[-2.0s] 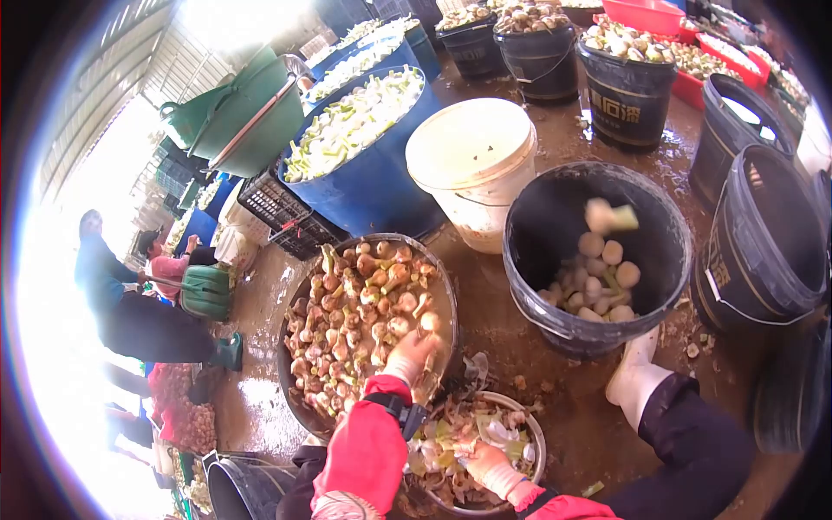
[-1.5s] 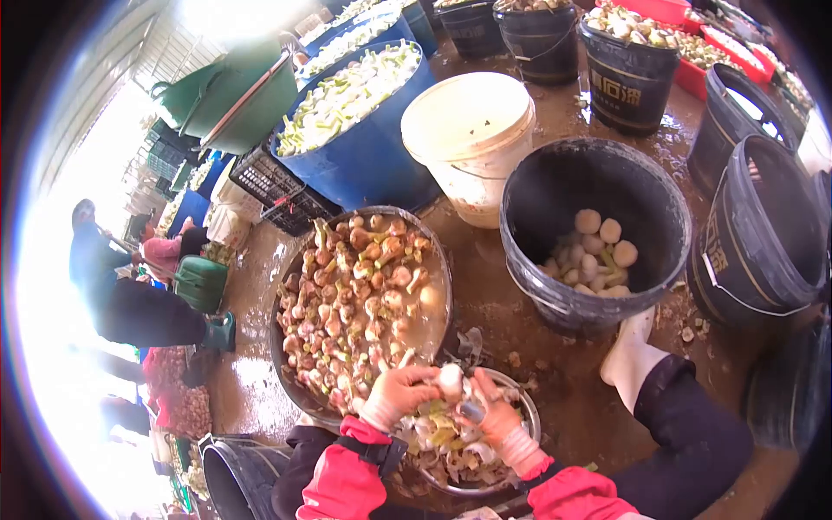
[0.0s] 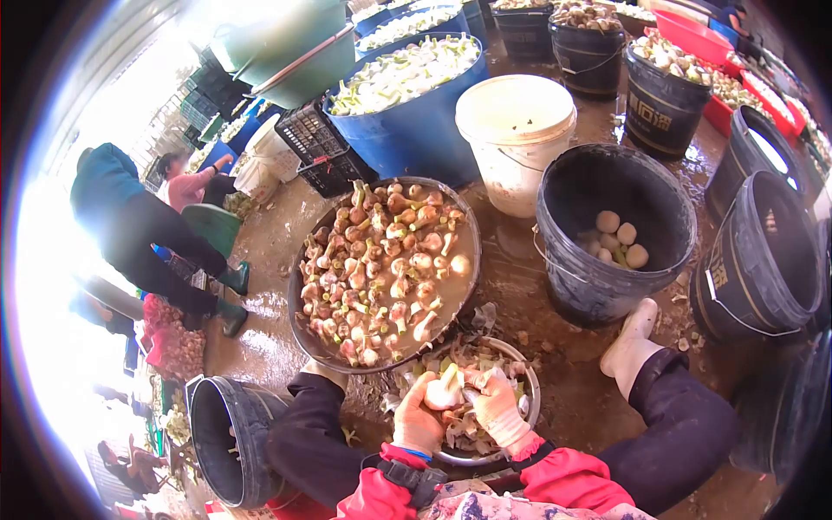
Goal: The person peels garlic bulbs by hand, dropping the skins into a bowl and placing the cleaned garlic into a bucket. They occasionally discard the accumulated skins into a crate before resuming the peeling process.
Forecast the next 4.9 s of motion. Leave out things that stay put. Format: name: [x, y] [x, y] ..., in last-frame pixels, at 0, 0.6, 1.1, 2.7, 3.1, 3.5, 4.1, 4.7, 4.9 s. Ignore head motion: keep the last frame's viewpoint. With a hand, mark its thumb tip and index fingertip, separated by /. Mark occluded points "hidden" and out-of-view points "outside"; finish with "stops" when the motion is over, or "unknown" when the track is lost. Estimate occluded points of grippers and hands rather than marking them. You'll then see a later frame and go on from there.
small peeling knife: [473, 391] [474, 387] [474, 391] [459, 409] [468, 387] [467, 384] [476, 393] [465, 397] [459, 405]
garlic bulb: [442, 393] [443, 377] [445, 390] [445, 311] hidden hidden hidden hidden hidden
garlic bulb: [460, 265] [460, 265] [460, 265] [460, 265] [455, 283] [449, 307] [457, 398] [442, 392] [432, 389]
left hand: [421, 382]/[428, 371] [425, 365]/[434, 368] [426, 372]/[439, 372] [436, 300]/[443, 299] [463, 250]/[460, 250] [453, 313]/[451, 292] [472, 415]/[457, 374] [418, 378]/[436, 373] [399, 362]/[421, 363]
right hand: [465, 390]/[459, 372] [467, 385]/[468, 371] [468, 390]/[466, 375] [470, 416]/[454, 403] [468, 383]/[462, 375] [475, 385]/[466, 374] [470, 388]/[467, 370] [458, 392]/[454, 380] [450, 405]/[450, 398]

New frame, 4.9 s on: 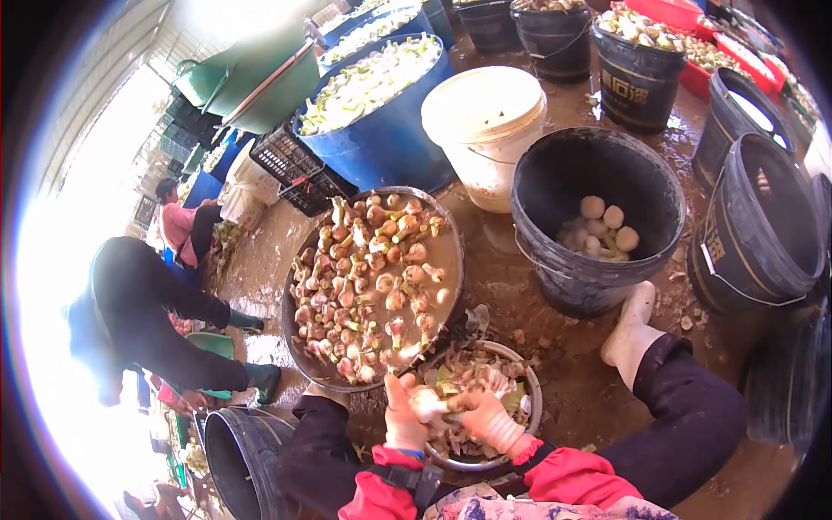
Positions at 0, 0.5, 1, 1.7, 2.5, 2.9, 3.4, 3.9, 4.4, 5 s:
small peeling knife: [454, 416] [453, 416] [466, 409] [470, 396] [450, 408] [454, 407] [455, 410] [459, 404] [462, 399] [470, 393]
garlic bulb: [425, 403] [426, 398] [401, 426] [400, 415] [417, 413] [417, 413] [413, 421] [444, 312] hidden hidden
left hand: [388, 380]/[413, 377] [414, 390]/[417, 379] [368, 411]/[401, 403] [364, 401]/[396, 400] [410, 401]/[410, 394] [399, 397]/[406, 391] [374, 401]/[397, 393] [411, 316]/[438, 306] [441, 318]/[436, 317] [452, 395]/[441, 374]
right hand: [445, 418]/[445, 410] [446, 418]/[448, 408] [459, 408]/[460, 392] [458, 397]/[447, 378] [446, 411]/[444, 384] [449, 413]/[443, 387] [458, 413]/[447, 388] [474, 437]/[459, 431] [464, 406]/[458, 397] [465, 390]/[464, 368]

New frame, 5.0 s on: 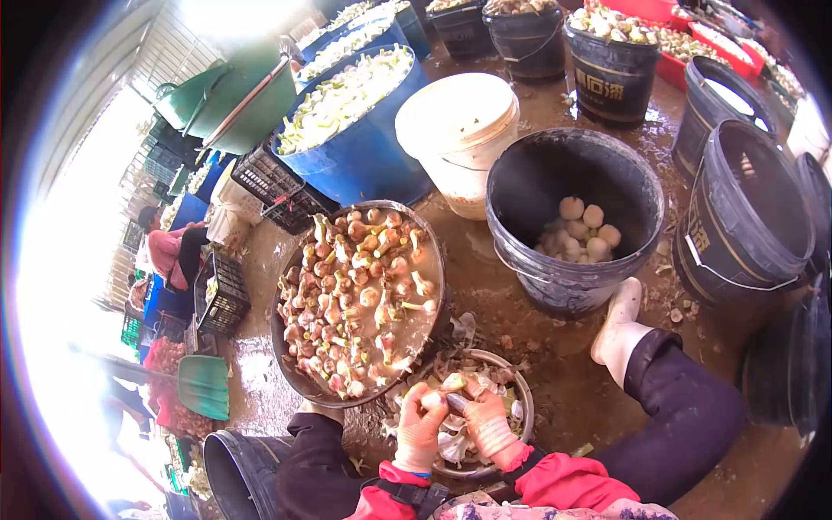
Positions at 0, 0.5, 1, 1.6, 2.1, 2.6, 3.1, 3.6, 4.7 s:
small peeling knife: [458, 403] [457, 410] [448, 415] [441, 418] [478, 396] [450, 410] [461, 415] [453, 416] [463, 402]
garlic bulb: [434, 399] [440, 412] [423, 412] [422, 400] [397, 424] [405, 419] [399, 402] hidden hidden
left hand: [438, 406]/[427, 386] [454, 424]/[440, 407] [400, 406]/[420, 398] [416, 405]/[401, 389] [368, 412]/[391, 410] [416, 418]/[420, 410] [377, 402]/[395, 399] [431, 285]/[427, 282] [465, 420]/[451, 390]
right hand: [452, 400]/[450, 378] [448, 406]/[447, 381] [441, 413]/[434, 401] [433, 421]/[436, 412] [472, 394]/[469, 388] [443, 407]/[437, 393] [457, 417]/[447, 408] [456, 415]/[439, 404] [455, 401]/[451, 388]

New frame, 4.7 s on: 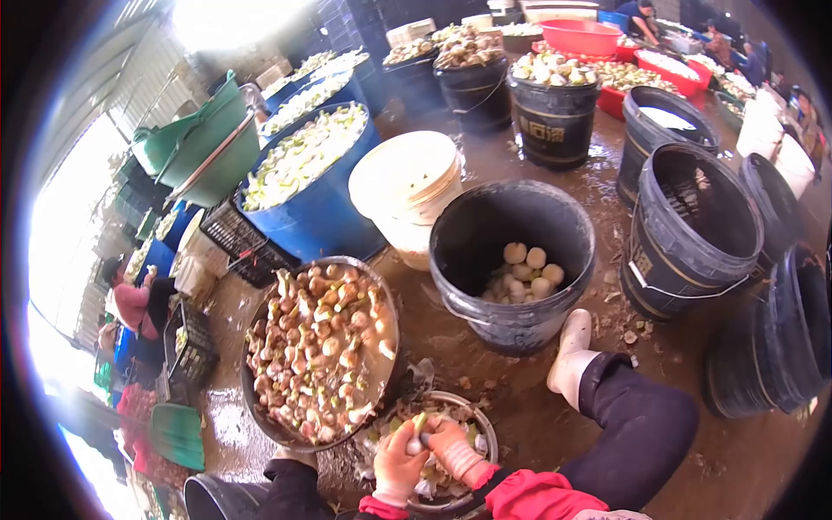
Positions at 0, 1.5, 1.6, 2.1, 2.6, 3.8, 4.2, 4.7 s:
small peeling knife: [426, 438] [412, 444] [407, 456] [457, 409] [428, 423] [383, 461] [412, 453] [417, 443]
garlic bulb: [415, 441] [386, 436] [385, 445] [373, 455] [373, 455] [366, 466] [221, 496] hidden
left hand: [428, 453]/[411, 426] [386, 442]/[376, 429] [387, 441]/[376, 434] [352, 449]/[361, 442] [364, 457]/[366, 452] [369, 476]/[362, 471] [219, 504]/[218, 497] [383, 346]/[375, 338]
right hand: [418, 437]/[413, 426] [405, 440]/[400, 433] [397, 454]/[394, 446] [451, 401]/[448, 397] [422, 416]/[418, 407] [389, 457]/[372, 441] [412, 455]/[399, 446] [420, 443]/[407, 435]

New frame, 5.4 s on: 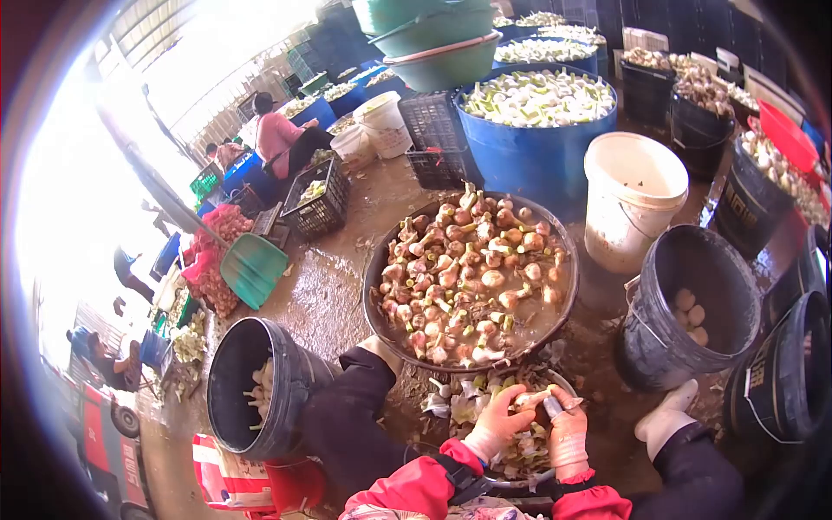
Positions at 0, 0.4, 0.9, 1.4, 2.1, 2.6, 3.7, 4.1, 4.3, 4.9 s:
small peeling knife: [553, 407] [540, 431] [505, 444] [520, 404] [490, 443] [519, 426] [509, 423] [539, 407] [528, 410] [528, 404]
garlic bulb: [526, 402] [520, 432] [492, 433] [504, 398] [472, 432] [453, 434] [477, 438] [377, 403] [247, 360] hidden
left hand: [532, 410]/[523, 389] [529, 448]/[515, 425] [470, 407]/[490, 410] [515, 412]/[500, 382] [457, 413]/[474, 406] [438, 421]/[453, 418] [456, 442]/[471, 417] [357, 408]/[364, 393] [265, 376]/[288, 352] [453, 368]/[455, 365]
right hand: [548, 402]/[551, 388] [532, 425]/[535, 406] [499, 439]/[494, 422] [515, 400]/[513, 395] [480, 435]/[480, 431] [512, 422]/[518, 410] [506, 418]/[504, 401] [547, 387]/[545, 392] [531, 393]/[529, 397] [525, 402]/[523, 391]

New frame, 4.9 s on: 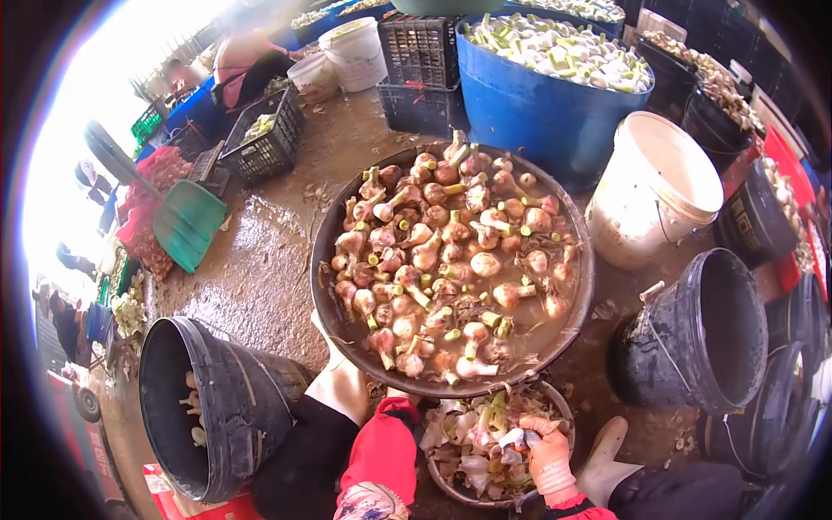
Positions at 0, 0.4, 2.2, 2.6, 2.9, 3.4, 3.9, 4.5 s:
round metal bowl: [498, 442] [500, 444] outside hidden outside hidden hidden [416, 444]
small peeling knife: [529, 438] [528, 443] hidden hidden outside [194, 496] [366, 374] [599, 515]
handful of garlic skins: hidden [460, 449] hidden hidden outside hidden hidden outside
left hand: [424, 367]/[426, 362] [464, 457]/[451, 436] unknown

